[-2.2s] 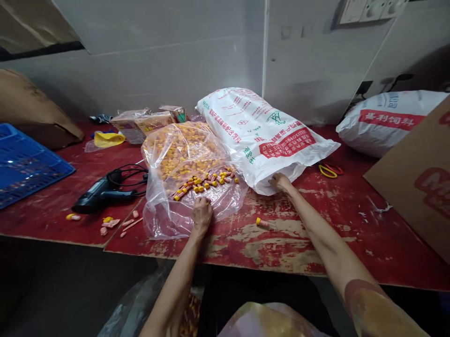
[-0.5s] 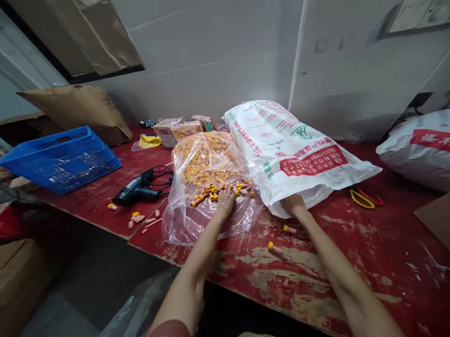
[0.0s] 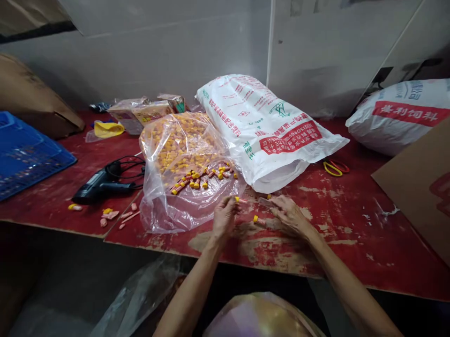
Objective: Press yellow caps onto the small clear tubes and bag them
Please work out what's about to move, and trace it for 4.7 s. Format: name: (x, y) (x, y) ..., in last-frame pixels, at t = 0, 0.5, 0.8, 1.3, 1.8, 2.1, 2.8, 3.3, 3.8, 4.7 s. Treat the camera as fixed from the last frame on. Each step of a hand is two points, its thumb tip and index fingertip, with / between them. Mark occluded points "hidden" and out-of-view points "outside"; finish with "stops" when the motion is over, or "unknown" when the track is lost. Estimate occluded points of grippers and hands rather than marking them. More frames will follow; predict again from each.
yellow cap with pink applicator: (238, 199) (250, 217) (252, 225) (260, 232) (263, 206) (259, 202) stops
small clear tube: (266, 203) (266, 224) (283, 226) (269, 235) (270, 209) (265, 205) stops
yellow cap with pink applicator: hidden hidden hidden hidden hidden hidden (218, 210) (224, 214) (223, 219) (246, 222)
small clear tube: hidden hidden hidden hidden hidden hidden hidden hidden (272, 181) (258, 220)
left hand: (233, 197)/(235, 198) (247, 215)/(245, 211) (249, 225)/(246, 222) (258, 230)/(262, 227) (231, 197)/(233, 200) (217, 176)/(216, 175) (217, 212)/(216, 208) (225, 215)/(221, 213) (223, 220)/(218, 216) (244, 222)/(243, 221)
right hand: (272, 207)/(267, 202) (270, 227)/(266, 224) (275, 231)/(278, 224) (262, 235)/(264, 233) (267, 209)/(266, 209) (269, 195)/(268, 197) (264, 176)/(263, 171) (252, 169)/(250, 173) (272, 181)/(269, 178) (253, 225)/(258, 217)

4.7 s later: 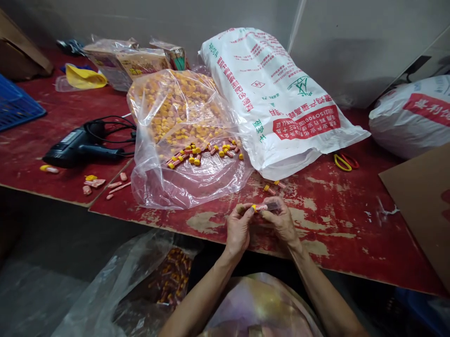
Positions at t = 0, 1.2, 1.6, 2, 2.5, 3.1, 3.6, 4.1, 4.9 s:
yellow cap with pink applicator: (257, 208) (263, 200) stops
yellow cap with pink applicator: hidden hidden (223, 195) (254, 195) (254, 201) (271, 209) (275, 201) stops
small clear tube: hidden hidden hidden (282, 191) (281, 194) (278, 213) (282, 205) stops
left hand: (255, 208)/(252, 206) (202, 165)/(201, 161) (227, 195)/(222, 192) (254, 197)/(249, 191) (257, 204)/(253, 200) (266, 213)/(272, 204) (223, 158)/(225, 157) (217, 155)/(218, 153) (272, 196)/(271, 189)
right hand: (263, 212)/(267, 204) (294, 159)/(295, 157) (296, 155)/(297, 155) (286, 193)/(279, 186) (282, 196)/(280, 190) (270, 212)/(274, 210) (285, 186)/(283, 184) (293, 155)/(293, 156) (281, 197)/(282, 192)

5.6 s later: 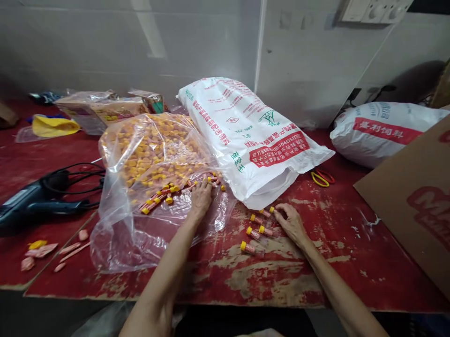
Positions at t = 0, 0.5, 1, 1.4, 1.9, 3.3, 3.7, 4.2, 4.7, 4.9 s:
yellow cap with pink applicator: hidden (209, 200) (237, 215) (266, 231) (283, 202) (288, 195) stops
small clear tube: hidden hidden (273, 228) (275, 232) (290, 206) (295, 199) stops
yellow cap with pink applicator: hidden hidden hidden hidden hidden (249, 234) (275, 224) (278, 224) stops
small clear tube: hidden hidden hidden hidden hidden (259, 237) (283, 227) stops
yellow cap with pink applicator: hidden hidden hidden hidden hidden hidden hidden hidden (199, 213) (209, 219)
left hand: (209, 190)/(214, 185) (212, 200)/(210, 195) unknown
right hand: (277, 211)/(276, 209) (269, 176)/(267, 173) (269, 233)/(271, 226) (271, 232)/(272, 226) (286, 201)/(284, 199) (251, 238)/(251, 233) (277, 228)/(275, 222) (277, 202)/(273, 200) unknown

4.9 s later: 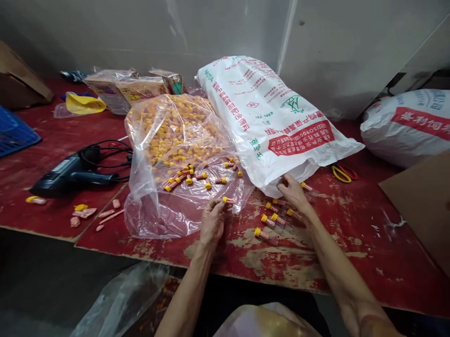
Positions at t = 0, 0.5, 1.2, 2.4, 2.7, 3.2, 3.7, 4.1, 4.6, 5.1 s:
yellow cap with pink applicator: (228, 200) (271, 223) (280, 226) hidden hidden hidden hidden hidden hidden hidden
small clear tube: hidden (283, 223) (292, 230) hidden hidden hidden hidden hidden hidden hidden
yellow cap with pink applicator: hidden hidden hidden (236, 215) (242, 215) (269, 224) (293, 224) stops
small clear tube: hidden hidden hidden hidden hidden (284, 226) (303, 230) (302, 229) (300, 227) hidden
yellow cap with pink applicator: hidden hidden hidden hidden hidden hidden hidden hidden (241, 209) (257, 217)
left hand: (226, 201)/(221, 202) (270, 225)/(263, 220) (280, 227)/(284, 225) (240, 216)/(235, 210) (244, 216)/(236, 210) (267, 227)/(267, 220) (235, 195)/(238, 189) (221, 181)/(223, 179) (242, 210)/(236, 208) (258, 219)/(254, 214)
right hand: (277, 184)/(274, 180) (276, 228)/(280, 220) (278, 231)/(281, 225) (264, 161)/(265, 159) (287, 181)/(285, 178) (273, 229)/(275, 222) (298, 232)/(295, 224) (295, 228)/(292, 219) (269, 172)/(266, 169) (282, 222)/(284, 213)

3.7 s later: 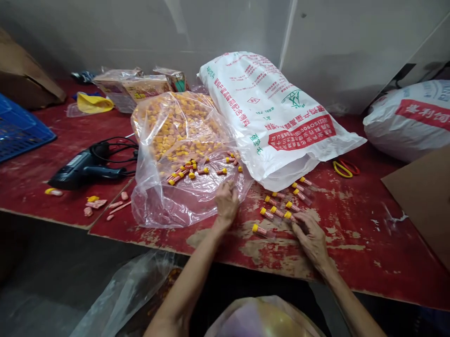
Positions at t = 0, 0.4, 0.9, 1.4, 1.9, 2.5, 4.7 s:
yellow cap with pink applicator: hidden hidden (239, 201) (254, 208) (256, 214) (257, 217) hidden
small clear tube: hidden hidden hidden (276, 210) (279, 214) (270, 221) hidden
left hand: (234, 188)/(237, 182) (221, 175)/(223, 173) (240, 202)/(235, 201) (255, 209)/(252, 206) (258, 217)/(253, 214) (259, 220)/(254, 210) (227, 210)/(218, 206)
right hand: (294, 224)/(292, 216) (292, 220)/(289, 212) (269, 166)/(266, 164) (277, 213)/(280, 205) (281, 219)/(283, 211) (273, 228)/(273, 209) (277, 163)/(280, 159)

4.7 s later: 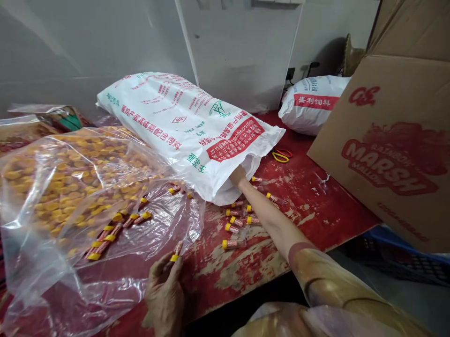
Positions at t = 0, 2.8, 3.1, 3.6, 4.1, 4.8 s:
yellow cap with pink applicator: hidden (178, 272) (198, 255) (216, 257) (228, 262) (246, 258)
small clear tube: hidden hidden (227, 226) (235, 239) (239, 261) hidden
left hand: (181, 257)/(172, 255) (174, 277)/(174, 267) (198, 262)/(193, 252) (218, 263)/(215, 253) (225, 269)/(223, 248) (245, 275)/(252, 277)
right hand: (227, 173)/(229, 169) (228, 181)/(226, 178) (231, 230)/(231, 217) (236, 246)/(238, 231) (230, 270)/(224, 257) (289, 237)/(294, 238)

